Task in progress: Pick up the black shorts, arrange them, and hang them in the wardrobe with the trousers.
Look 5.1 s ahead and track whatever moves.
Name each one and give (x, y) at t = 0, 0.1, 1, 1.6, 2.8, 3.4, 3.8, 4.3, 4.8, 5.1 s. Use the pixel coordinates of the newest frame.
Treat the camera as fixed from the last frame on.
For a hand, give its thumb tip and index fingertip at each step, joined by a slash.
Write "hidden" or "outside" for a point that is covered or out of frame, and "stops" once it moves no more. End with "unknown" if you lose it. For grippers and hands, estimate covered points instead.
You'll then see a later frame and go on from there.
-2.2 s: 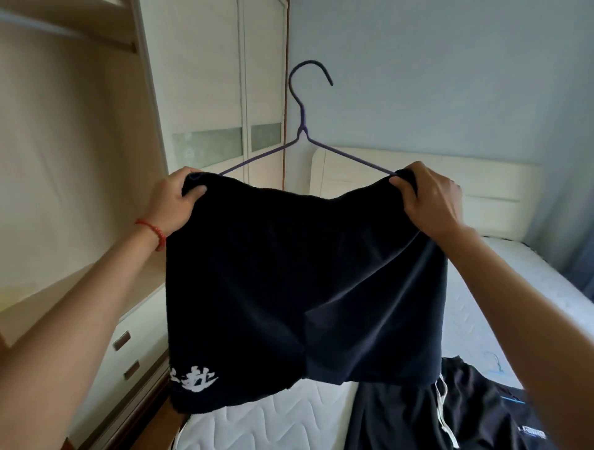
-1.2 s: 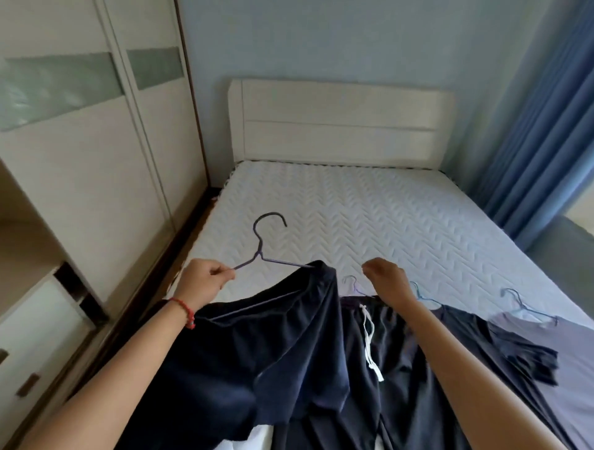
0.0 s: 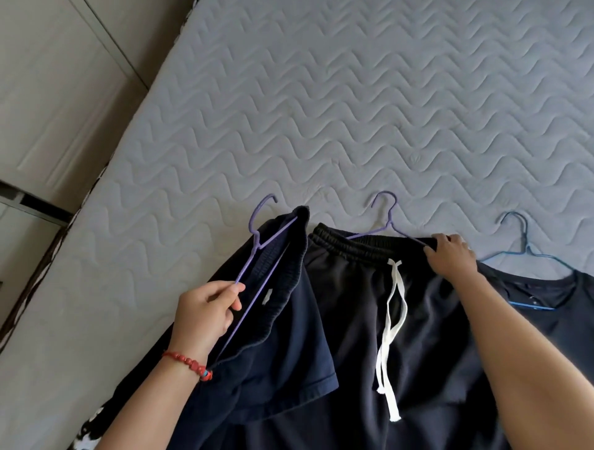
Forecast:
black shorts on purple hanger: (251, 348) (252, 352) (158, 360) outside outside outside outside outside outside outside
black drawstring trousers on purple hanger: (394, 353) (397, 353) outside hidden hidden hidden hidden hidden hidden hidden
left hand: (235, 286)/(246, 287) (232, 292)/(243, 294) outside unknown
right hand: (426, 248)/(437, 238) (426, 254)/(434, 243) (253, 431)/outside unknown

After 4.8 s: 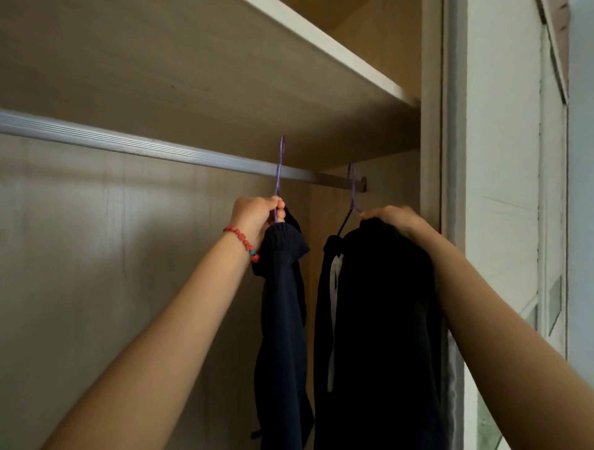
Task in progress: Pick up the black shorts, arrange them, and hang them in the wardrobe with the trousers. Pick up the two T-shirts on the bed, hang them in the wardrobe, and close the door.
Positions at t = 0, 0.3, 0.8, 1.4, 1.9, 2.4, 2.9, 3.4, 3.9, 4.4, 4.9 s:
black shorts on purple hanger: (282, 339) (267, 320) (238, 335) (233, 341) (262, 392) (262, 392) (262, 392) (262, 392) hidden hidden hidden
black drawstring trousers on purple hanger: (379, 343) (345, 313) (316, 318) (324, 327) (330, 361) (338, 379) (338, 379) (338, 379) hidden hidden hidden
left hand: (278, 200)/(283, 203) (263, 197)/(269, 197) (242, 213)/(248, 216) (240, 217)/(247, 220) (233, 245)/(236, 250) outside outside unknown
right hand: (358, 213)/(367, 215) (334, 194)/(345, 199) (320, 208)/(332, 208) (324, 228)/(328, 234) (337, 260)/(339, 238) outside outside outside unknown

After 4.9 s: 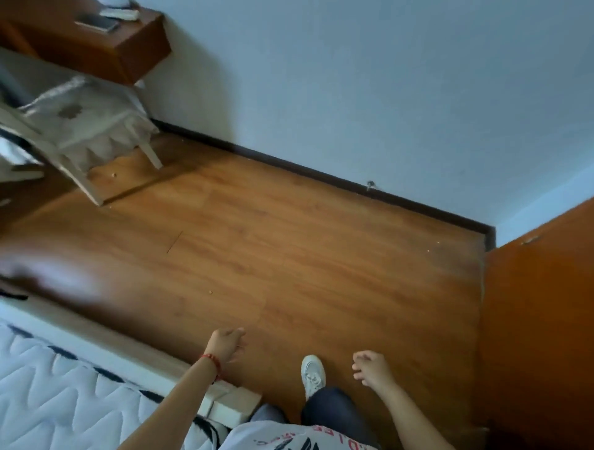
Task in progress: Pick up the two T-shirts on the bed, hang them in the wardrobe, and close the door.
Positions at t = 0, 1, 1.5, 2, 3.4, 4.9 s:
left hand: (241, 331)/(244, 335) (64, 227)/(72, 228) outside outside outside outside
right hand: (355, 356)/(352, 359) (175, 195)/(172, 198) (70, 155)/(68, 158) outside outside outside

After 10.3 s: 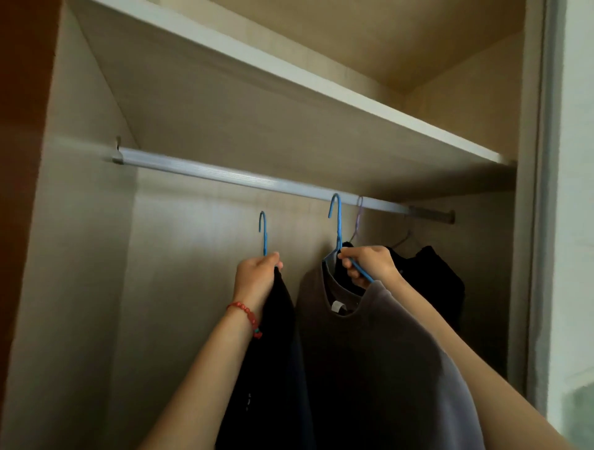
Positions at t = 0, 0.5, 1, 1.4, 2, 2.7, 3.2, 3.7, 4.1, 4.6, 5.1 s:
black shorts on purple hanger: (345, 260) (345, 260) (345, 260) (345, 260) (345, 260) (345, 260) (401, 322) (425, 322) (413, 321) (414, 325) (417, 330)
black T-shirt on blue hanger: (265, 380) (260, 297) (228, 301) (202, 307) (178, 310) (242, 301) stops
grey-purple T-shirt on blue hanger: (381, 376) (332, 316) (304, 315) (283, 320) (290, 327) (304, 335) (263, 333) (252, 338) (247, 351) (255, 351) (250, 356)
left hand: (276, 253)/(284, 265) (254, 188)/(259, 203) (228, 207)/(232, 222) (200, 206)/(203, 221) (189, 207)/(193, 221) (226, 207)/(215, 203) (302, 237)/(290, 244) (306, 242)/(308, 254) (303, 242)/(299, 250) (305, 245)/(307, 255) (301, 246)/(305, 256)
right hand: (341, 251)/(344, 260) (316, 210)/(315, 214) (297, 227)/(298, 233) (286, 228)/(287, 232) (288, 230)/(286, 234) (306, 228)/(303, 238) (367, 249)/(374, 252) (378, 257)/(376, 258) (375, 258)/(371, 262) (376, 256)/(384, 264) (384, 260)/(392, 269)

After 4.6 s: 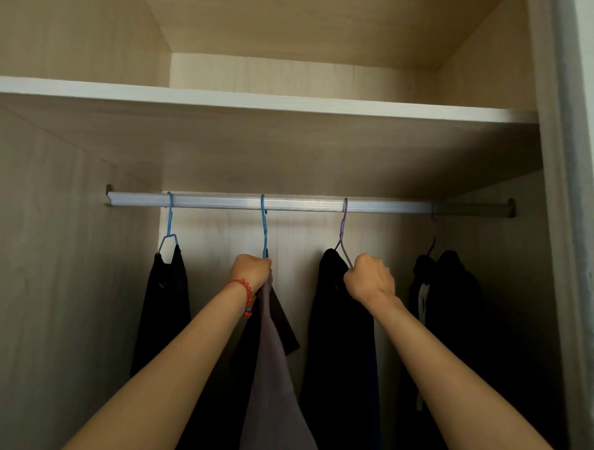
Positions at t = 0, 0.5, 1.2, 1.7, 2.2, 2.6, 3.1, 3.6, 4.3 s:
black shorts on purple hanger: (342, 357) (359, 364) (376, 370) (376, 370) (376, 370) (376, 370) hidden hidden hidden
grey-purple T-shirt on blue hanger: (265, 376) (259, 380) (286, 369) (280, 367) (272, 370) (272, 370) (272, 370) hidden hidden
white sliding wardrobe door: (577, 223) (577, 223) outside outside outside (503, 244) (264, 220) (96, 205) (36, 201)
left hand: (268, 261)/(272, 272) (263, 262)/(267, 272) (279, 259)/(279, 266) (278, 254)/(281, 272) (254, 240)/(260, 242) (151, 193)/(157, 186) outside outside outside
right hand: (356, 268)/(359, 277) (369, 272)/(374, 283) (559, 165)/(572, 123) (561, 185)/outside (484, 182)/(531, 136) (345, 179)/(381, 130) (132, 157)/(171, 120) outside outside

